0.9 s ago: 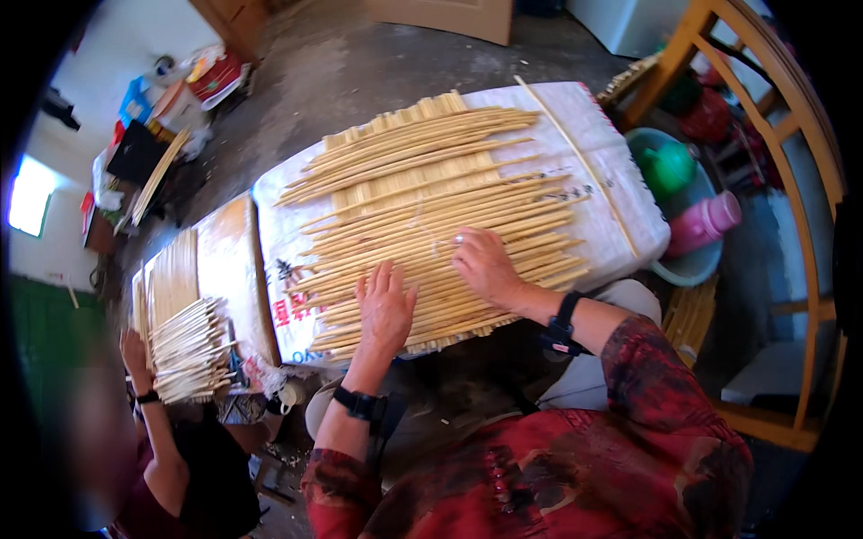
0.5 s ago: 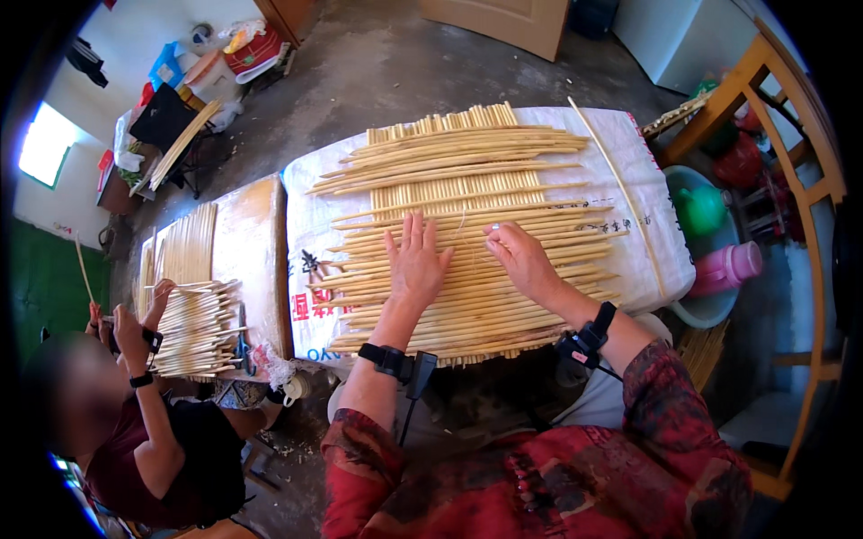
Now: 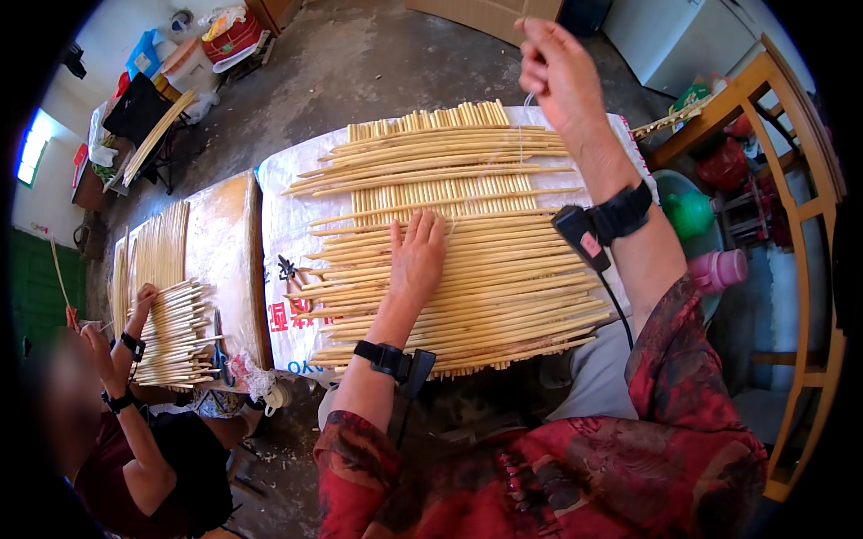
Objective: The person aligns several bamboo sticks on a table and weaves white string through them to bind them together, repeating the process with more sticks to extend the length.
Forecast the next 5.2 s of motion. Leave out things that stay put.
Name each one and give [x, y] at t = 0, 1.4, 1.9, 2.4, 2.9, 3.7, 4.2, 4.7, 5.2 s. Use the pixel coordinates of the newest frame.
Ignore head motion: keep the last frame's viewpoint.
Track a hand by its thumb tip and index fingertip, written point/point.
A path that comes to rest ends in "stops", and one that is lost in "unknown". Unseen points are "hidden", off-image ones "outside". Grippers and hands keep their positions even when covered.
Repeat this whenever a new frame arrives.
white string: [522, 148] [636, 121] [655, 145] [687, 193] [543, 215] [465, 229] [512, 287] stops
small bunch of bamboo sticks: hidden hidden hidden hidden hidden hidden [436, 181] [432, 182] [423, 167]
left hand: [442, 241]/[439, 218] [453, 240]/[444, 217] [474, 237]/[459, 197] [498, 242]/[501, 238] [471, 267]/[479, 233] [428, 257]/[422, 256] [439, 263]/[430, 262] [450, 264]/[441, 266] [439, 235]/[437, 228]

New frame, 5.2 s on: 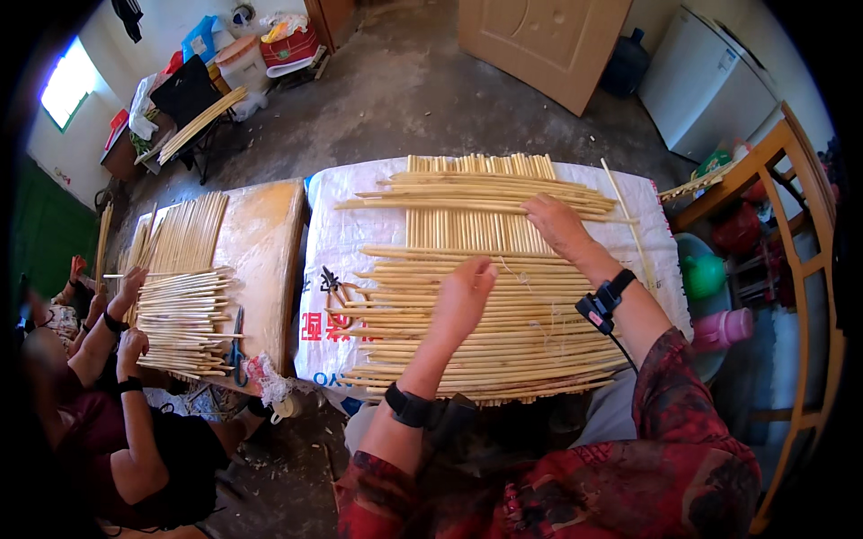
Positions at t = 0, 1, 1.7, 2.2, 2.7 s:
small bunch of bamboo sticks: [479, 206] [509, 270] [565, 263] [535, 281] [523, 280]
left hand: [492, 271]/[487, 264] [448, 247]/[476, 248] [453, 254]/[472, 250] [504, 270]/[525, 265] [492, 275]/[512, 262]
right hand: [531, 219]/[525, 210] [602, 276]/[606, 260] [611, 259]/[596, 253] [598, 279]/[585, 270] [606, 287]/[582, 292]

